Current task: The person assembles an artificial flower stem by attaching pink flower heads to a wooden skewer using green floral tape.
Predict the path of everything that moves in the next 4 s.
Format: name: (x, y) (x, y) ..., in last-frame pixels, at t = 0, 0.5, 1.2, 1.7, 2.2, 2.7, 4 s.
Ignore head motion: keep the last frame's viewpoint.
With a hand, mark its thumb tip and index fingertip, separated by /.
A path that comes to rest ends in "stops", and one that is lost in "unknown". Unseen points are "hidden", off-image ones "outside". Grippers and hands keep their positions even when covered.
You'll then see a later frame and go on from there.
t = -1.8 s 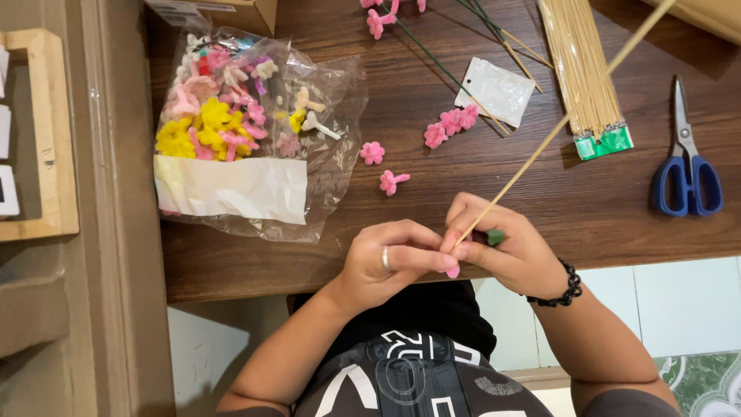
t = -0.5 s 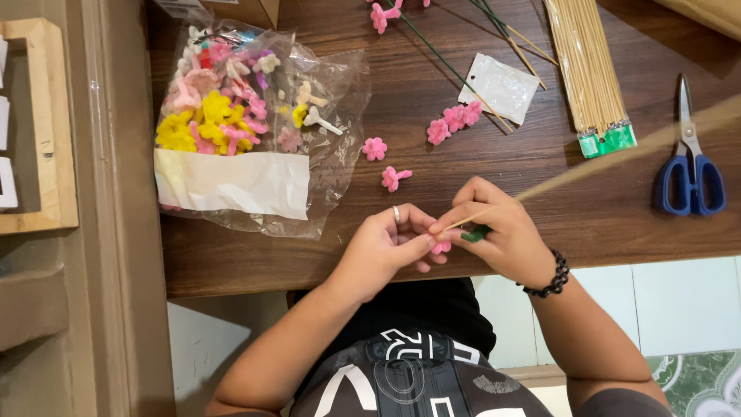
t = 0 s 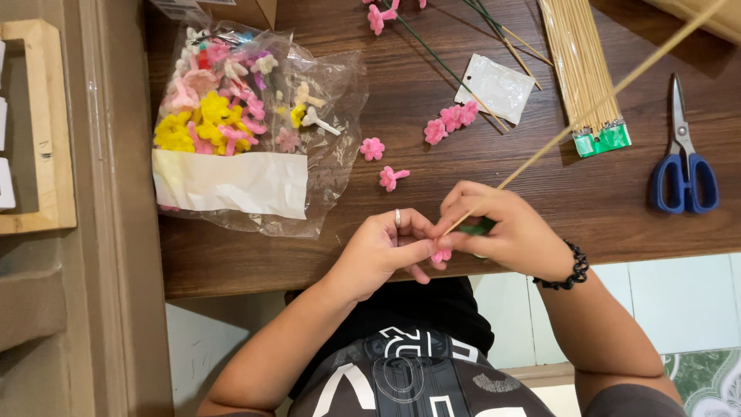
long wooden skewer: (567, 130) (531, 120) (477, 121) (435, 116) (453, 118) (410, 117) (541, 132)
pink flower head: (441, 254) (445, 249) (435, 242) (423, 255) (412, 252) (393, 256) (439, 281)
roll of green floral tape: (477, 227) (483, 225) (485, 236) (470, 239) (470, 239) (470, 239) (492, 241)
left hand: (438, 247)/(441, 239) (442, 248)/(442, 240) (434, 233)/(431, 229) (418, 244)/(417, 239) (411, 241)/(408, 238) (389, 247)/(382, 246) (442, 272)/(438, 274)
right hand: (439, 243)/(436, 233) (440, 233)/(437, 228) (452, 276)/(457, 204) (461, 203)/(439, 198) (420, 226)/(413, 205) (489, 221)/(484, 191) (504, 263)/(508, 260)

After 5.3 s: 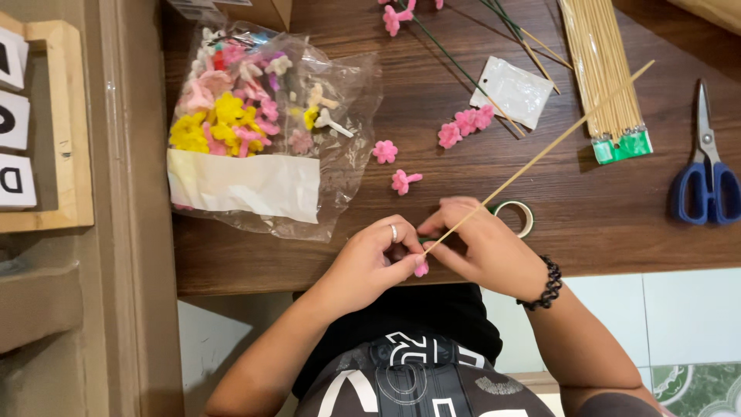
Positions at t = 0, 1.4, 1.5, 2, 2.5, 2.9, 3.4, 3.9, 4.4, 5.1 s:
long wooden skewer: (537, 159) (479, 121) (480, 121) (485, 124) (468, 126) (489, 128) (545, 135) (572, 136) (584, 141) (590, 187)
pink flower head: (420, 268) (437, 259) (437, 262) (442, 264) (445, 267) (448, 270) (446, 273) (447, 271) (449, 278) (453, 286)
left hand: (420, 258)/(416, 259) (434, 244)/(434, 245) (436, 246)/(435, 248) (438, 248)/(440, 249) (443, 250)/(443, 252) (449, 256)/(445, 258) (448, 257)/(442, 265) (450, 257)/(442, 261) (452, 264)/(444, 264) (457, 273)/(433, 259)
right hand: (427, 247)/(426, 231) (440, 247)/(445, 244) (441, 248)/(446, 243) (445, 248)/(450, 245) (450, 251)/(457, 250) (454, 255)/(459, 255) (450, 258)/(454, 251) (453, 258)/(459, 255) (453, 263)/(456, 262) (456, 275)/(462, 278)

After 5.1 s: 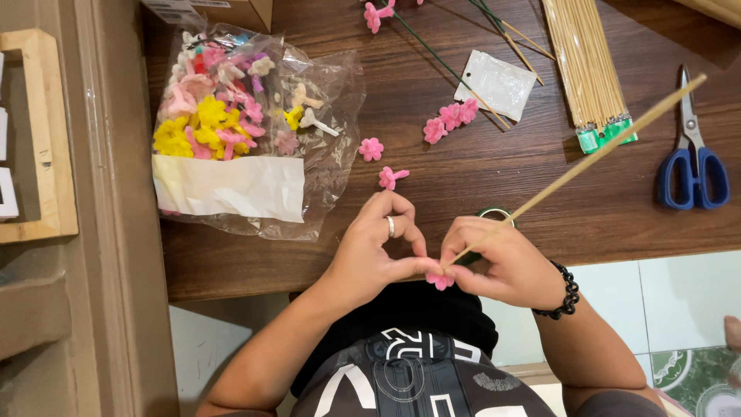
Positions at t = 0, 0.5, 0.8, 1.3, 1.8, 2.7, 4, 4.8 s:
long wooden skewer: (570, 175) (567, 123) (459, 117) (461, 118) (433, 116) (407, 105) (518, 111) (528, 121)
pink flower head: (440, 279) (435, 249) (432, 249) (432, 257) (432, 262) (422, 246) (416, 248) (418, 258)
left hand: (443, 266)/(419, 254) (436, 237)/(427, 236) (433, 237)/(426, 236) (437, 248)/(426, 242) (433, 254)/(422, 248) (420, 236)/(414, 237) (421, 235)/(412, 242) (422, 246)/(404, 254)
right hand: (442, 268)/(449, 271) (439, 236)/(445, 238) (435, 235)/(441, 234) (433, 240)/(440, 234) (438, 244)/(442, 238) (434, 231)/(436, 224) (425, 219)/(422, 217) (426, 236)/(422, 233)

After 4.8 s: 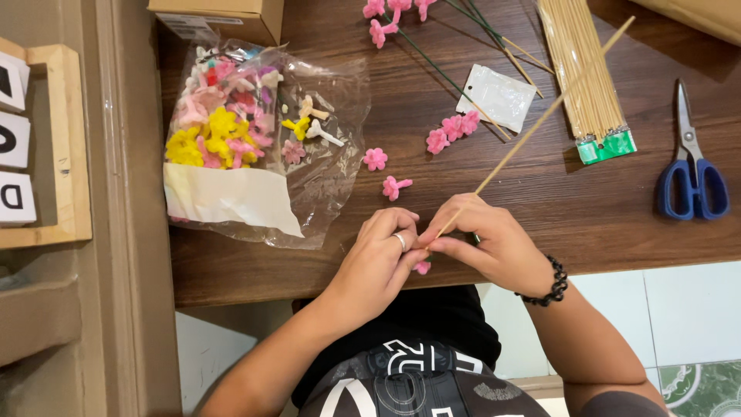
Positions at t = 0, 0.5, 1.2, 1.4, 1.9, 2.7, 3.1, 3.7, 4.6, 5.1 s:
long wooden skewer: (528, 134) (561, 165) (556, 140) (459, 168) (441, 119) (438, 174) (453, 130) (447, 128) (491, 124) (520, 119)
pink flower head: (421, 266) (418, 258) (414, 248) (415, 247) (417, 249) (415, 257) (407, 247) (417, 270) (417, 241) (416, 247)
left hand: (425, 255)/(408, 263) (424, 247)/(413, 247) (418, 235)/(412, 238) (418, 234)/(417, 243) (418, 232)/(424, 236) (416, 243)/(422, 229) (421, 256)/(412, 245) (419, 256)/(415, 248) (450, 245)/(429, 215) (426, 240)/(428, 236)
right hand: (429, 245)/(425, 242) (424, 239)/(426, 234) (420, 244)/(424, 234) (421, 238)/(423, 231) (424, 239)/(425, 235) (419, 244)/(417, 240) (415, 250)/(417, 246) (420, 257)/(425, 257) (435, 236)/(435, 235) (432, 234)/(437, 233)

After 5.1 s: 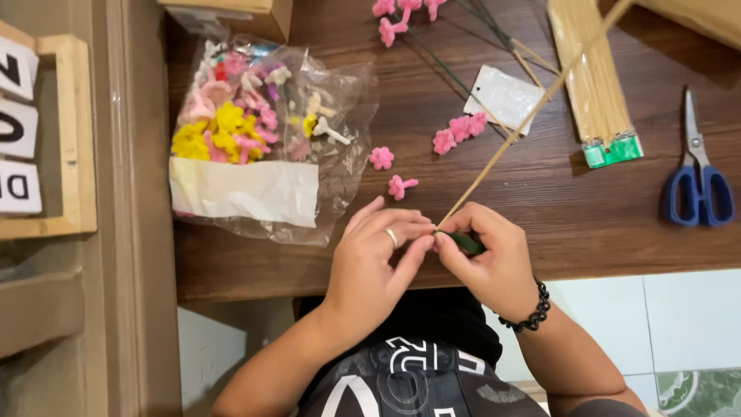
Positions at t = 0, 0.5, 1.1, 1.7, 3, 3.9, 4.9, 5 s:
long wooden skewer: (529, 119) (542, 125) (487, 125) (446, 116) (519, 130) (503, 155) (520, 156) (519, 156)
pink flower head: (421, 246) (420, 251) (438, 267) (423, 253) hidden hidden hidden hidden
left hand: (432, 239)/(434, 235) (436, 257)/(428, 250) (445, 266)/(431, 252) (433, 240)/(422, 245) (415, 232)/(408, 233) (416, 255)/(410, 260) stops
right hand: (437, 233)/(442, 232) (434, 246)/(440, 243) (442, 248)/(462, 231) (453, 235)/(464, 224) (428, 210)/(430, 214) (441, 217)/(435, 213) (444, 225)/(434, 221) (443, 225)/(435, 220)

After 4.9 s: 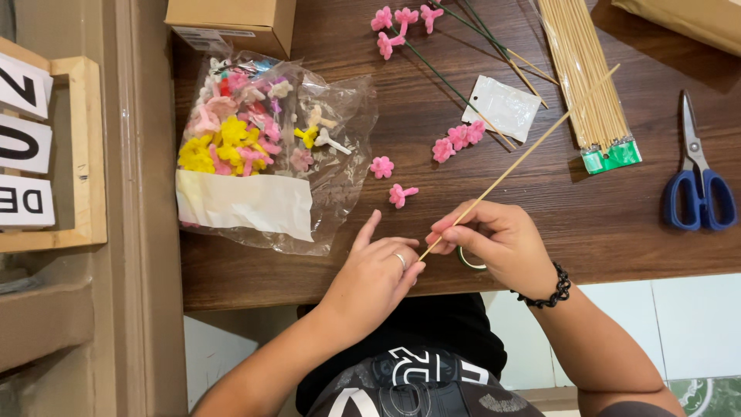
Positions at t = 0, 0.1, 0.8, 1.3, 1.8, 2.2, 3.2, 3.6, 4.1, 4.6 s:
long wooden skewer: (518, 163) (517, 163) (491, 163) (513, 164) (493, 188) (524, 233) (479, 227) (483, 221) (486, 235) (485, 244)
left hand: (422, 265)/(407, 276) (422, 262)/(409, 272) (426, 265)/(413, 277) (426, 270)/(410, 282) (411, 251)/(400, 253) (436, 246)/(430, 235) (438, 225)/(431, 215) (444, 219)/(430, 215) (453, 223)/(439, 220) (471, 214)/(497, 205)
right hand: (444, 232)/(435, 229) (443, 232)/(436, 228) (435, 232)/(433, 234) (444, 239)/(436, 240) (445, 222)/(438, 227) (438, 248)/(440, 226) (438, 237)/(449, 229) (446, 228)/(463, 228) (453, 233)/(472, 238) (459, 233)/(474, 245)

